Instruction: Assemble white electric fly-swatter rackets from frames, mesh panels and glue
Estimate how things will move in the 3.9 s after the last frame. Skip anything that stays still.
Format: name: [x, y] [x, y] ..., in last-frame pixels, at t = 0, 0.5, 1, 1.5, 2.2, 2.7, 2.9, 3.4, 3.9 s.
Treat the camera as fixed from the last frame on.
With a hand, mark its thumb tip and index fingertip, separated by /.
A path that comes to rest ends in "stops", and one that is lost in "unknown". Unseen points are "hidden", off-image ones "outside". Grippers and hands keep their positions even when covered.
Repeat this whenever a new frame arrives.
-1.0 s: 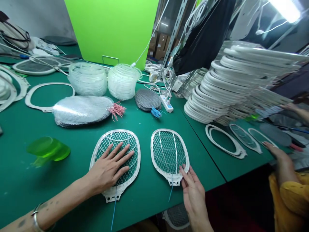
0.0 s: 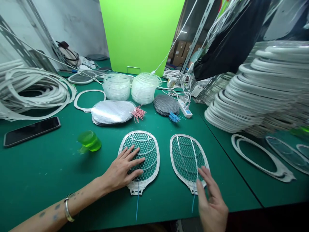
silver mesh panel with red wire: hidden hidden hidden hidden [118, 111] [116, 109] [113, 108] [147, 171] [150, 161]
left hand: [141, 172]/[146, 157] [134, 159]/[132, 142] [128, 150]/[133, 140] [131, 140]/[135, 134] [112, 115]/[115, 108] [115, 111]/[114, 95] [102, 100]/[109, 96] [125, 173]/[141, 170] [116, 157]/[131, 150]
right hand: [197, 180]/[199, 168] [149, 168]/[155, 149] [154, 164]/[156, 147] [156, 152]/[154, 147] [130, 110]/[133, 107] [126, 91]/[128, 93] [128, 86]/[129, 96] [154, 177]/[151, 171] [155, 173]/[158, 168]

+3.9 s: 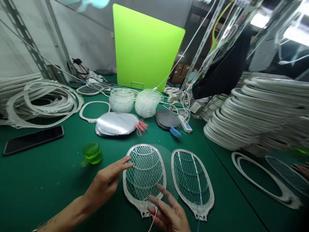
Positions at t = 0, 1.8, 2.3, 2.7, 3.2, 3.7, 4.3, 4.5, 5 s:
silver mesh panel with red wire: [152, 177] [147, 173] [146, 172] [145, 171] stops
left hand: [118, 172]/[133, 164] [154, 160]/[154, 150] [151, 162]/[153, 151] [152, 164]/[154, 151] [145, 165]/[148, 150] [145, 163]/[148, 151] [146, 168]/[149, 152] [145, 167]/[149, 153] [148, 166]/[149, 152]
right hand: [158, 191]/[159, 186] [144, 184]/[147, 187] [146, 184]/[146, 186] [164, 196]/[160, 205] [141, 203]/[141, 164] [143, 195]/[142, 162] [145, 194]/[145, 162] [145, 196]/[145, 163] [189, 186]/[188, 164]

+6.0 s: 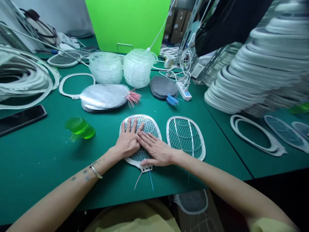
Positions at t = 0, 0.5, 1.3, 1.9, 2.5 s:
left hand: [140, 138]/[143, 123] [136, 136]/[138, 119] [145, 188]/[151, 183] [146, 178]/[151, 180] [145, 169]/[151, 163]

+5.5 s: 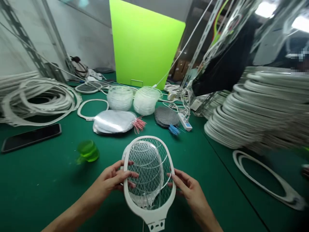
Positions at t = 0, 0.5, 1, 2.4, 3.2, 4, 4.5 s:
white racket frame half with mesh and blue wire: [149, 179] [140, 171] [144, 173] [142, 170] [143, 170] [143, 172] [144, 174]
left hand: [132, 166]/[133, 160] [125, 159]/[125, 161] [125, 166]/[122, 162] [124, 168]/[122, 160] [143, 178]/[145, 161] stops
right hand: [173, 169]/[170, 164] [159, 167]/[160, 161] [163, 175]/[165, 166] [162, 171]/[163, 163] [147, 187]/[147, 165] [153, 172]/[155, 153] [151, 154]/[156, 144]

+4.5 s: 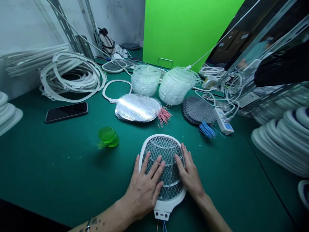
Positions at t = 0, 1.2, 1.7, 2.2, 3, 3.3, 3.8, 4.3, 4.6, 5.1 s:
left hand: [162, 182]/[167, 162] [140, 154]/[140, 156] [140, 153]/[138, 159] [140, 154]/[137, 159] [141, 155]/[136, 161] [140, 155]/[136, 161] [142, 158]/[138, 162] [141, 164]/[137, 168] [139, 166]/[136, 169] [139, 167]/[135, 173]
right hand: [175, 156]/[182, 143] [183, 165]/[185, 155] [184, 164]/[184, 157] [183, 172]/[185, 157] [185, 179]/[185, 174] [186, 179]/[184, 176] [186, 178]/[183, 177] [183, 182]/[184, 175] [184, 183]/[185, 174] [185, 184]/[184, 176]

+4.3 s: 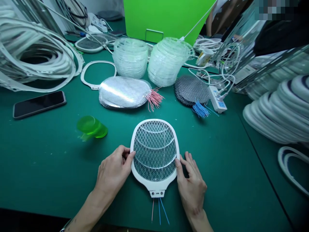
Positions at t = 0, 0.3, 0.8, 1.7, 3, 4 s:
right hand: [176, 163]/[177, 156] [177, 163]/[178, 155] [178, 165]/[178, 157] [174, 170]/[182, 154] [179, 151]/[177, 150] [180, 149]/[177, 151]

